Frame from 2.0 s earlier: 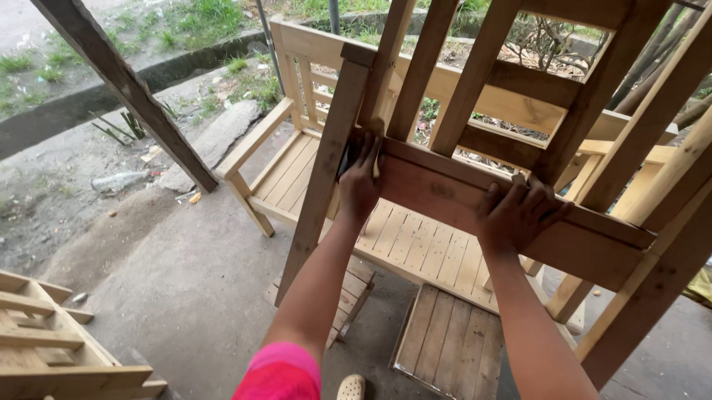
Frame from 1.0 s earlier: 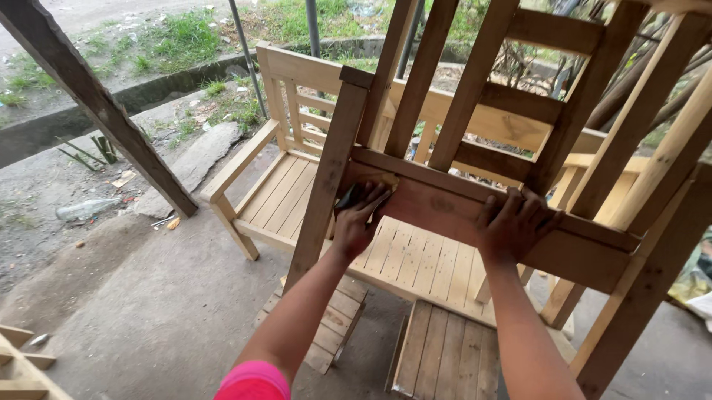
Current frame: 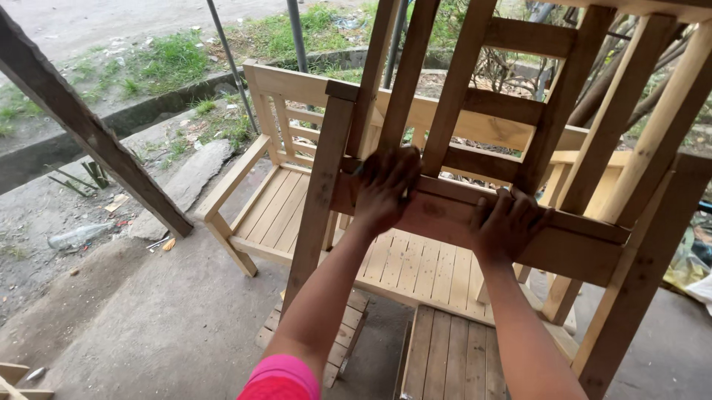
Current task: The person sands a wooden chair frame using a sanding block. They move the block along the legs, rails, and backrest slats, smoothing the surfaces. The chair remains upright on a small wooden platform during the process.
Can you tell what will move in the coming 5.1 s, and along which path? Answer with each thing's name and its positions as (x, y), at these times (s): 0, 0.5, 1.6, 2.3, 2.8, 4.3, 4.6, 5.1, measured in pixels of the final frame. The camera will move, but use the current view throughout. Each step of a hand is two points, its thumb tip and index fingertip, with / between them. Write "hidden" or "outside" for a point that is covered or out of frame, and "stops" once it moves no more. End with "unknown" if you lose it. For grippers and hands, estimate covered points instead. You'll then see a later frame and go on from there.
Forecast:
yellow and black sandpaper sheet: (386, 169) (389, 170) (357, 171) (385, 190) (457, 209) (477, 207) (358, 165) (436, 183)
left hand: (412, 207)/(417, 182) (417, 198)/(421, 168) (382, 189)/(380, 160) (410, 195)/(407, 169) (470, 218)/(485, 193) (498, 219)/(503, 196) (378, 166)/(379, 149) (467, 199)/(473, 183)
right hand: (483, 200)/(503, 193) (481, 200)/(500, 192) (487, 214)/(501, 193) (525, 218)/(528, 202) (524, 219)/(525, 200) (551, 223)/(562, 208) (581, 244)/(614, 224) (587, 247)/(614, 225)

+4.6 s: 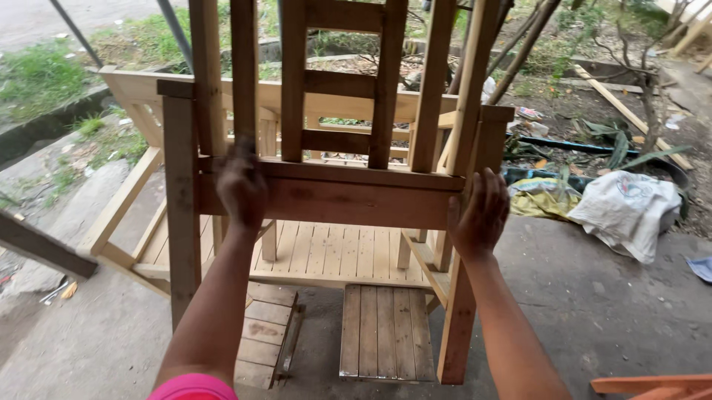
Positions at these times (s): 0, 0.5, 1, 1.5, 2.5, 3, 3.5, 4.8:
yellow and black sandpaper sheet: (239, 162) (320, 167) (378, 163) (365, 168) (389, 167) (272, 158) (285, 169) (337, 166)
left hand: (261, 160)/(257, 142) (353, 176)/(354, 161) (407, 176)/(408, 173) (394, 179)/(397, 169) (419, 177)/(418, 173) (313, 173)/(303, 150) (300, 177)/(296, 153) (329, 190)/(330, 173)
right hand: (453, 198)/(472, 175) (458, 199)/(473, 176) (455, 198)/(471, 177) (456, 198)/(472, 178) (456, 196)/(474, 177) (455, 189)/(481, 172) (378, 181)/(392, 160) (378, 186)/(384, 163)

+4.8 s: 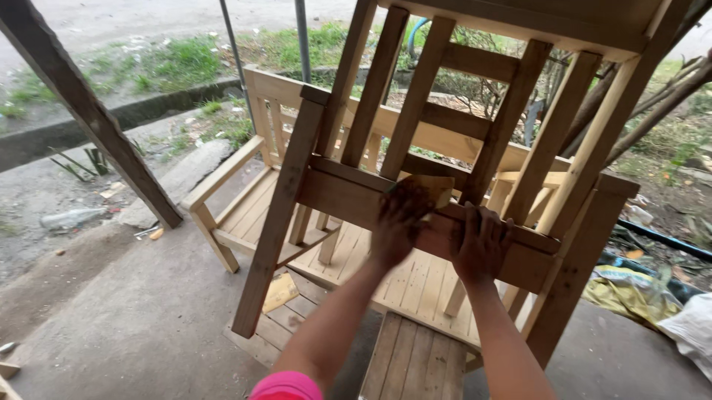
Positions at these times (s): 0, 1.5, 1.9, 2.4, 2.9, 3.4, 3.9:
yellow and black sandpaper sheet: (421, 194) (332, 176) (454, 279) (471, 253) (431, 194) (411, 199) (422, 205)
left hand: (405, 214)/(412, 199) (351, 205)/(354, 188) (443, 275)/(446, 272) (424, 233)/(425, 227) (362, 190)/(360, 179) (364, 195)/(362, 183) (366, 196)/(364, 184)
right hand: (455, 224)/(468, 204) (454, 237)/(475, 206) (460, 287)/(474, 224) (485, 262)/(496, 254) (407, 220)/(408, 205) (402, 224)/(400, 210) (410, 221)/(416, 210)

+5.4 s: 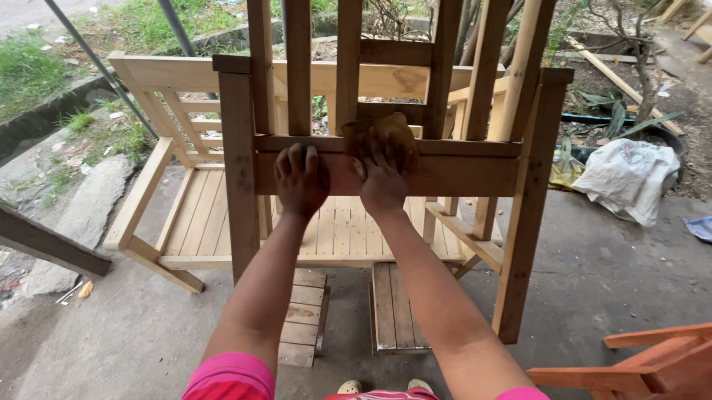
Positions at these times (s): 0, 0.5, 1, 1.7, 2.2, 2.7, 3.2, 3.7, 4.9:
yellow and black sandpaper sheet: (380, 142) (424, 167) (413, 179) (391, 176) (339, 196) (487, 162) (420, 188) (442, 123) (486, 118)
left hand: (320, 161)/(312, 149) (321, 161)/(312, 149) (319, 161)/(311, 149) (308, 163)/(308, 153) (313, 169)/(310, 163) (329, 174)/(326, 172) (394, 175)/(390, 161) (443, 139)/(447, 108) (528, 125)/(525, 81)
right hand: (373, 160)/(376, 145) (420, 182)/(425, 161) (409, 199)/(417, 179) (376, 198)/(379, 178) (332, 217)/(332, 199) (460, 176)/(463, 165) (430, 183)/(421, 186) (498, 165)/(508, 150) (499, 202)/(486, 186)

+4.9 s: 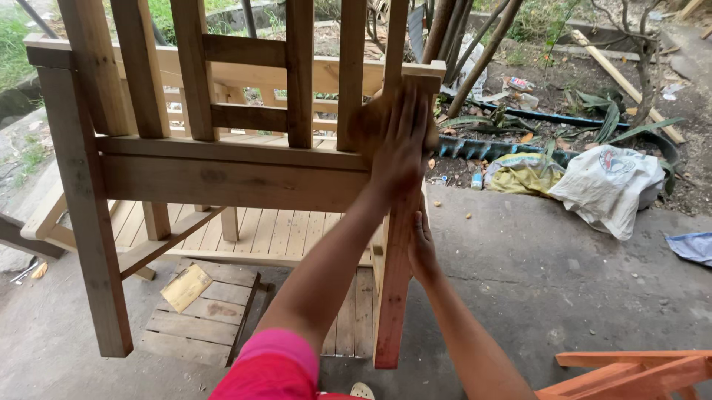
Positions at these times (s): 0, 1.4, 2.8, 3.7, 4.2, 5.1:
yellow and black sandpaper sheet: (389, 124) (384, 101) (379, 120) (376, 187) (389, 233) (394, 150)
left hand: (436, 135)/(425, 87) (419, 121)/(422, 91) (416, 117)/(420, 85) (406, 200)/(415, 169) (415, 251)/(429, 225) (427, 171)/(411, 134)
right hand: (418, 213)/(412, 194) (425, 132)/(438, 104) (435, 102)/(411, 87) (432, 148)/(398, 135) (481, 185)/(442, 169) (451, 197)/(412, 178)

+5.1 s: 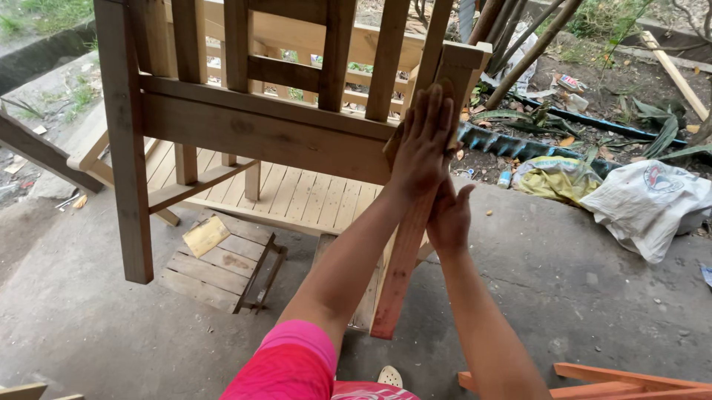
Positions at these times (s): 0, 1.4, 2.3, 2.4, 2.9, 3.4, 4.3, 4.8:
yellow and black sandpaper sheet: (423, 129) (393, 165) (380, 203) (381, 203) (404, 142) (411, 130) (406, 140) (428, 197)
left hand: (453, 155)/(443, 114) (418, 179)/(422, 153) (417, 194)/(420, 167) (420, 190)/(423, 163) (432, 147)/(437, 120) (438, 142)/(448, 116) (434, 148)/(445, 125) (458, 216)/(454, 213)
right hand: (474, 185)/(437, 162) (429, 179)/(432, 161) (427, 176)/(431, 160) (427, 176)/(431, 160) (426, 176)/(427, 160) (428, 181)/(427, 165) (425, 192)/(428, 167) (498, 208)/(481, 171)

